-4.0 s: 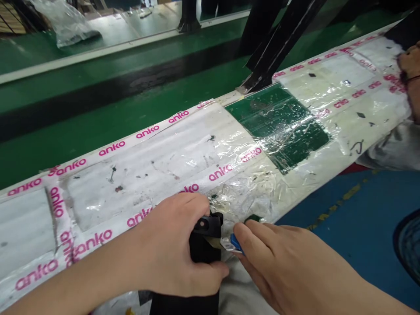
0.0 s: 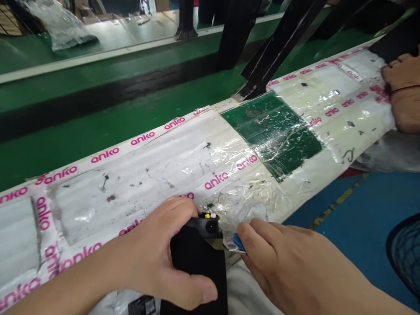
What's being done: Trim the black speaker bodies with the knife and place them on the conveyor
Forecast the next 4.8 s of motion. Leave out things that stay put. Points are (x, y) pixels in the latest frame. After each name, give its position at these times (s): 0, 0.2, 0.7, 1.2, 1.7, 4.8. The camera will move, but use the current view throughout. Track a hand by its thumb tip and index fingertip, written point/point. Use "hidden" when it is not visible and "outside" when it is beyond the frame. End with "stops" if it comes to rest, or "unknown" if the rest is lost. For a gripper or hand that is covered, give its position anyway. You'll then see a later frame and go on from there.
black speaker body: (197, 270) (198, 269) (196, 273) (198, 269) (200, 279) outside
left hand: (211, 290)/(194, 239) (214, 291)/(199, 238) (216, 288)/(202, 229) (220, 294)/(203, 235) (229, 296)/(208, 241) unknown
right hand: (263, 243)/(242, 246) (244, 233)/(234, 240) (249, 245)/(238, 243) (251, 239)/(240, 243) (247, 239)/(250, 248) unknown

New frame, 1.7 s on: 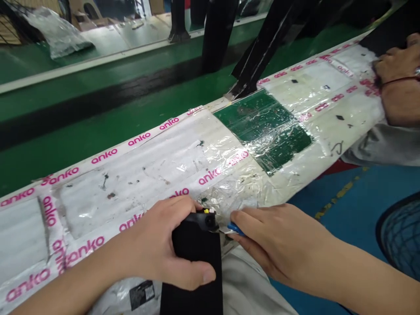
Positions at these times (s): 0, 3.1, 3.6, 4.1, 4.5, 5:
blue utility knife: (234, 228) hidden hidden (225, 239) (206, 233) (206, 229)
black speaker body: (194, 265) outside stops
black speaker body: hidden hidden (158, 305) (167, 280) (172, 248) (169, 241)

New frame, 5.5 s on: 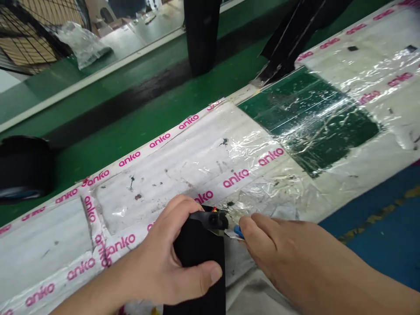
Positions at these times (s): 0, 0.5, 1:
blue utility knife: (238, 231) (240, 223) (264, 253)
black speaker body: (197, 262) (197, 293) (217, 283)
left hand: (215, 265)/(210, 220) (210, 252)/(202, 222) (197, 265)/(207, 208)
right hand: (269, 244)/(235, 226) (266, 231)/(259, 235) (225, 284)/(236, 242)

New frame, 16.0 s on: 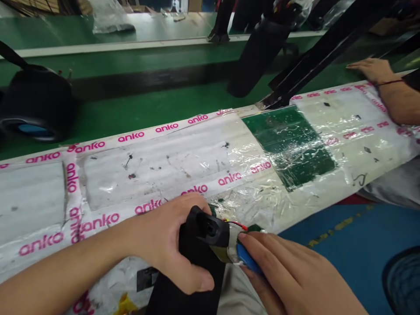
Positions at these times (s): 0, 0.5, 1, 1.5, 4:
black speaker body: (194, 265) (198, 264) (204, 259) (203, 262) (211, 262)
left hand: (206, 291)/(199, 231) (206, 288)/(201, 232) (213, 281)/(199, 237) (216, 283)/(199, 240) (221, 313)/(209, 213)
right hand: (258, 261)/(238, 244) (268, 266)/(240, 250) (267, 279)/(242, 257) (271, 272)/(243, 257) unknown

